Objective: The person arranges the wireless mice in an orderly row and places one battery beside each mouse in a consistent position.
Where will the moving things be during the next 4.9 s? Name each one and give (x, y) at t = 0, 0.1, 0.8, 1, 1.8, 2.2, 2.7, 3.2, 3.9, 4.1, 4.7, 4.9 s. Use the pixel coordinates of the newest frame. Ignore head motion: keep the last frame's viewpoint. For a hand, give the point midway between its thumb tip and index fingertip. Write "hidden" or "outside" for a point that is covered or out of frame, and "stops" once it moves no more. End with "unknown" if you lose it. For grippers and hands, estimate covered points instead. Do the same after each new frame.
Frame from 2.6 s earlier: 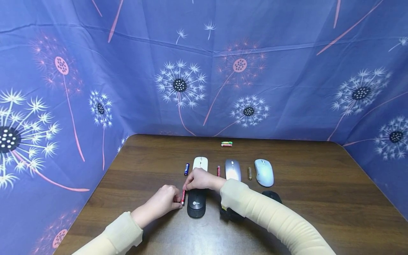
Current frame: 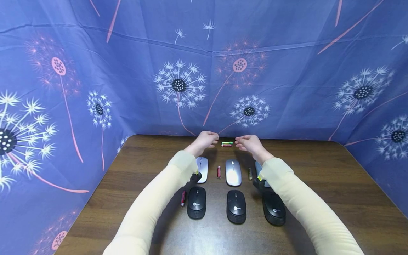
red battery: (227, 145) (227, 145) (227, 145) (227, 145) (226, 146) (226, 146) (227, 144) (227, 141) (226, 145) (226, 149) (222, 167) (221, 171)
left hand: (222, 136) (222, 137) (223, 137) (224, 138) (225, 138) (225, 140) (223, 140) (226, 141) (226, 147) (226, 152) (225, 174) (225, 181)
right hand: (242, 140) (242, 140) (237, 142) (238, 143) (237, 144) (240, 144) (239, 142) (239, 140) (237, 143) (236, 145) (229, 162) (227, 166)

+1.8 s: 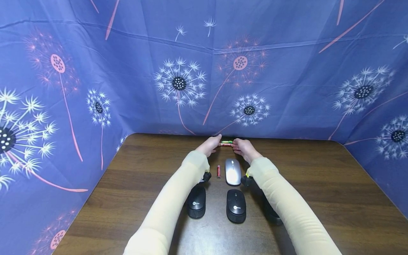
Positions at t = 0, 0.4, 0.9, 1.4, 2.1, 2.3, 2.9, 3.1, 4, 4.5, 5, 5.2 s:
red battery: (226, 145) (226, 145) (227, 143) (228, 140) (226, 144) (226, 148) (223, 166) (222, 170) (221, 197) (220, 198) stops
left hand: (225, 137) (225, 139) (223, 139) (226, 140) (226, 146) (226, 151) (225, 174) (225, 180) (222, 206) stops
right hand: (236, 143) (240, 143) (239, 141) (239, 139) (237, 142) (236, 144) (229, 161) (227, 165) (226, 190) (225, 191) stops

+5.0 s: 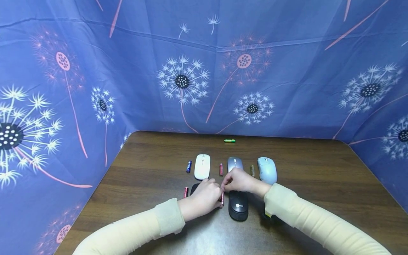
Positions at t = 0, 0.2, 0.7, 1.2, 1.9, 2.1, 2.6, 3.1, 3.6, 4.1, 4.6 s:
left hand: (223, 205) (223, 205) (222, 206) (222, 206) (222, 199) (224, 187) (231, 159) (233, 134) (225, 127) (224, 135) (225, 138)
right hand: (227, 191) (227, 192) (226, 192) (228, 191) (232, 181) (234, 174) (240, 151) (249, 130) (251, 126) (249, 134) (244, 140)

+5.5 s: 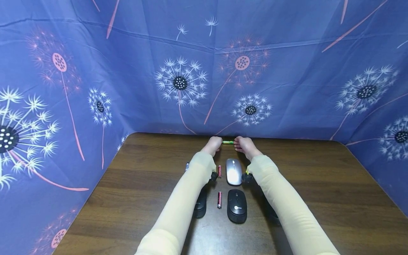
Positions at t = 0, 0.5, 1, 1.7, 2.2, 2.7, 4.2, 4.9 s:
green battery: (228, 142) (228, 142) (229, 143) (234, 140) (238, 140) (246, 145) (259, 188) hidden
left hand: (224, 141) (225, 141) (227, 140) (232, 137) (237, 139) (247, 146) (265, 205) (268, 206)
right hand: (240, 140) (240, 140) (244, 138) (248, 137) (251, 136) (256, 141) (263, 189) (262, 197)

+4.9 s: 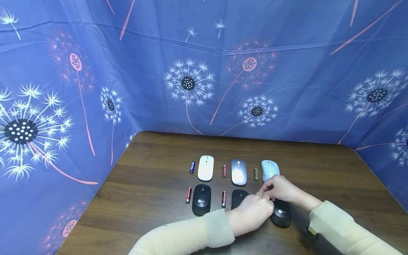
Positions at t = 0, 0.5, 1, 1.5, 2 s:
left hand: (272, 207) (271, 211) (269, 212) (264, 205) (236, 167)
right hand: (267, 198) (266, 198) (265, 199) (271, 186) (287, 163)

